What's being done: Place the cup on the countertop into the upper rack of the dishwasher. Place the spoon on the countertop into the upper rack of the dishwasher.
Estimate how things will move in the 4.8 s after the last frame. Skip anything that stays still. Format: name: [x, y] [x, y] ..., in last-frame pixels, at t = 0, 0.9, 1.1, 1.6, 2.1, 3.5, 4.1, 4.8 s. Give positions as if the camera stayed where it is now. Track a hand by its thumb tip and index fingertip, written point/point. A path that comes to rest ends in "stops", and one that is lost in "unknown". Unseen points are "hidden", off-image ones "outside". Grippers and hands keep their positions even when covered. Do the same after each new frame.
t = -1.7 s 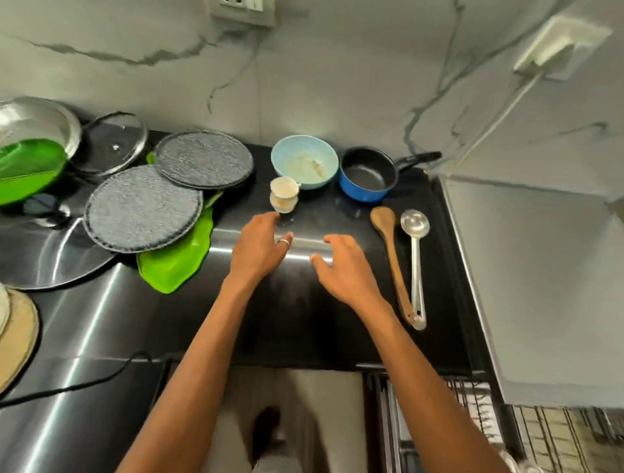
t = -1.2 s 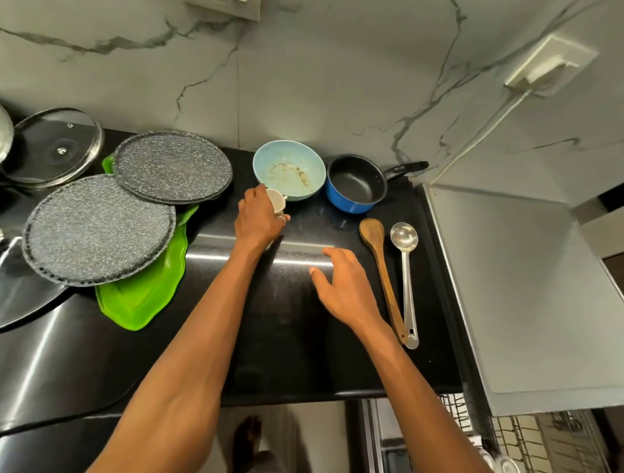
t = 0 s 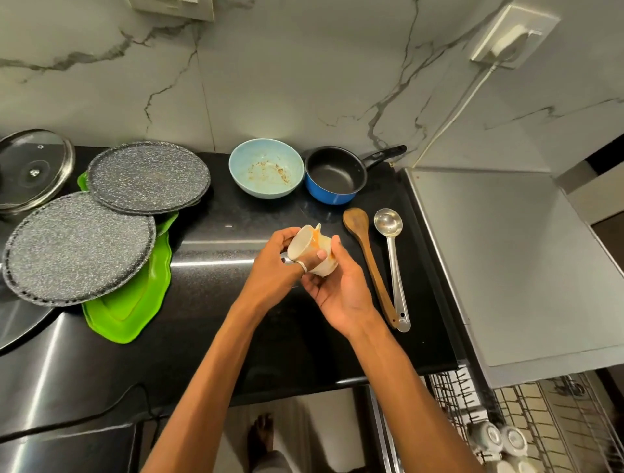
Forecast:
small white cup with orange stains: [312, 251] outside outside [505, 409] [476, 403] stops
wooden spoon: [371, 263] [371, 263] [371, 263] [371, 263] [371, 263] [371, 263] [369, 263] [355, 270]
left hand: [325, 252]/[304, 228] [519, 409]/[542, 400] [529, 405]/[551, 389] [531, 396]/[553, 385] [522, 390]/[548, 381] [452, 420]/[447, 391] [387, 261]/[371, 260] [370, 246]/[355, 253]
right hand: [331, 237]/[307, 243] outside/[559, 461] outside [491, 414]/[512, 404] [468, 413]/[478, 397] [500, 393]/[496, 383] [422, 302]/[427, 287] [388, 258]/[400, 257]

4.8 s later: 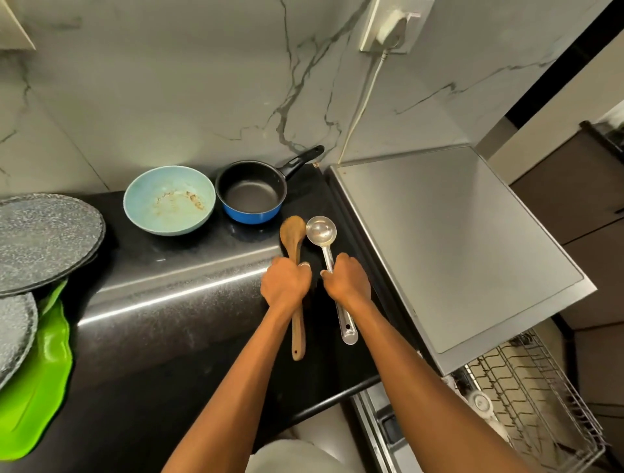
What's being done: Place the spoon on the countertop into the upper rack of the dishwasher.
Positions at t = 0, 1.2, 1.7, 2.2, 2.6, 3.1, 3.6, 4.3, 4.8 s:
wooden spoon: [295, 288] [520, 427] [520, 418] [485, 396] [486, 393] [514, 374] [509, 348] [505, 347] [512, 353]
steel ladle: [333, 279] [589, 430] [555, 379] [483, 348] [483, 351] [490, 353] stops
left hand: [303, 263]/[290, 272] [533, 397]/[548, 409] [523, 391]/[529, 397] [485, 372]/[492, 375] [485, 370]/[492, 372] [510, 348]/[526, 356] [499, 363]/[496, 363] [496, 375]/[486, 369] [520, 400]/[505, 389]
right hand: [323, 270]/[337, 265] [592, 407]/[583, 402] [559, 384]/[552, 369] [483, 353]/[480, 332] [481, 355]/[478, 335] [520, 376]/[512, 365] [513, 361]/[513, 345] [510, 359]/[508, 345] [540, 399]/[531, 394]

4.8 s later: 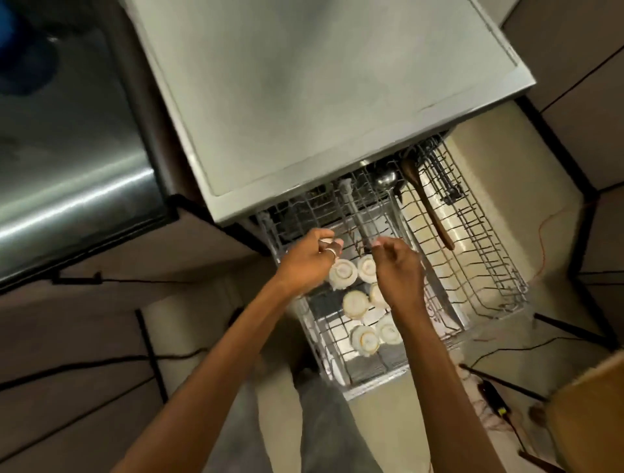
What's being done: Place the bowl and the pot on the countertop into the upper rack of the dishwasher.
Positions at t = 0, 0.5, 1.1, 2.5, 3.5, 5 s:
light blue bowl: hidden outside outside outside outside [366, 226]
blue saucepan with black handle: outside outside outside outside outside [483, 268]
left hand: [342, 244]/[337, 236] [67, 223]/[76, 211] outside outside outside [354, 230]/[356, 219]
right hand: [378, 243]/[373, 239] [77, 192]/[83, 198] outside outside outside [430, 301]/[437, 301]

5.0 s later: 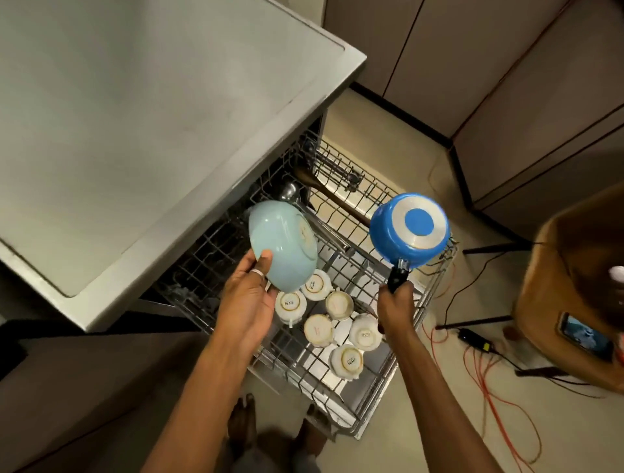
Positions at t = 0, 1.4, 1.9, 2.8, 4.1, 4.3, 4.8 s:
light blue bowl: [283, 245] [301, 237] [297, 217] [277, 243] [282, 246] stops
blue saucepan with black handle: [410, 230] [361, 241] [357, 247] stops
upper wire dishwasher rack: [317, 268] [317, 268] [317, 268] [317, 268] [315, 273] [314, 272] [295, 258]
left hand: [272, 255]/[270, 243] [289, 248]/[285, 239] [273, 233]/[275, 226] [277, 250]/[259, 262] [404, 363]/[395, 344] [391, 376]/[390, 362] [366, 356]/[370, 341]
right hand: [384, 287]/[389, 283] [398, 282]/[399, 262] [320, 202]/[313, 208] [283, 238]/[294, 231] [403, 302]/[414, 286] [394, 310]/[401, 293] [369, 292]/[374, 277]

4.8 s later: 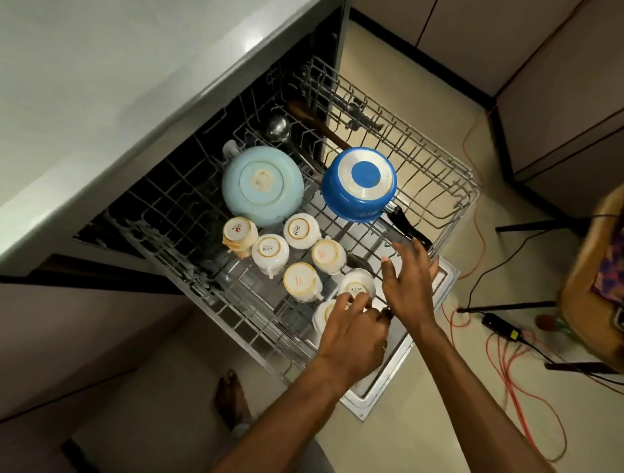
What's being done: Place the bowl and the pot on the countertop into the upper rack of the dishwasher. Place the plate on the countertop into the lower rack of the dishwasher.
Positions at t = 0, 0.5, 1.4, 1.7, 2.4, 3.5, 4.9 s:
upper wire dishwasher rack: [297, 215] [248, 168] [228, 154] [226, 151] [227, 153] [241, 156] [241, 156]
lower wire dishwasher rack: hidden hidden [221, 204] [221, 204] [221, 204] [251, 198] [290, 230]
left hand: [376, 334]/[382, 317] [287, 265]/[300, 236] [204, 174]/[214, 151] [204, 202]/[210, 177] [210, 202]/[215, 175] [273, 236]/[252, 215] [338, 287]/[340, 279]
right hand: [385, 260]/[393, 244] [299, 208]/[335, 171] [224, 141]/[246, 112] [220, 163]/[247, 138] [239, 163]/[256, 123] [294, 222]/[282, 194] [354, 271]/[350, 270]

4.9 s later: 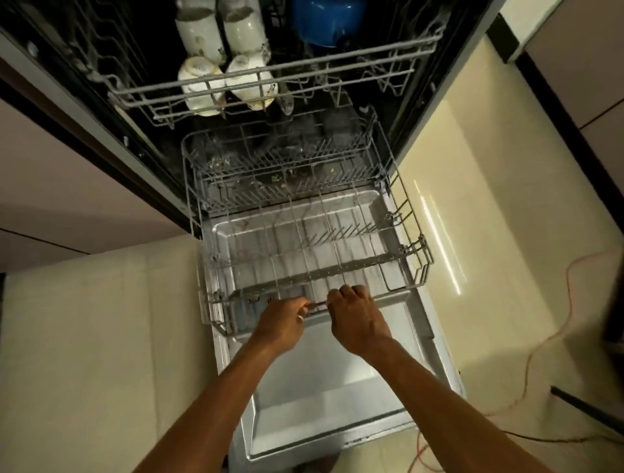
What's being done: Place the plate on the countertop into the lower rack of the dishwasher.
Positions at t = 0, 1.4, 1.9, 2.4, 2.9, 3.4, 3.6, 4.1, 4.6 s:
lower wire dishwasher rack: [304, 219] [319, 254] [322, 268] [313, 252] [313, 252] [313, 252] [313, 252] hidden hidden
left hand: [302, 309]/[313, 303] [238, 401]/[242, 371] [229, 411]/[244, 387] [207, 376]/[217, 370] unknown
right hand: [333, 305]/[332, 302] [336, 364]/[347, 368] [335, 378]/[349, 385] [307, 337]/[322, 337] unknown

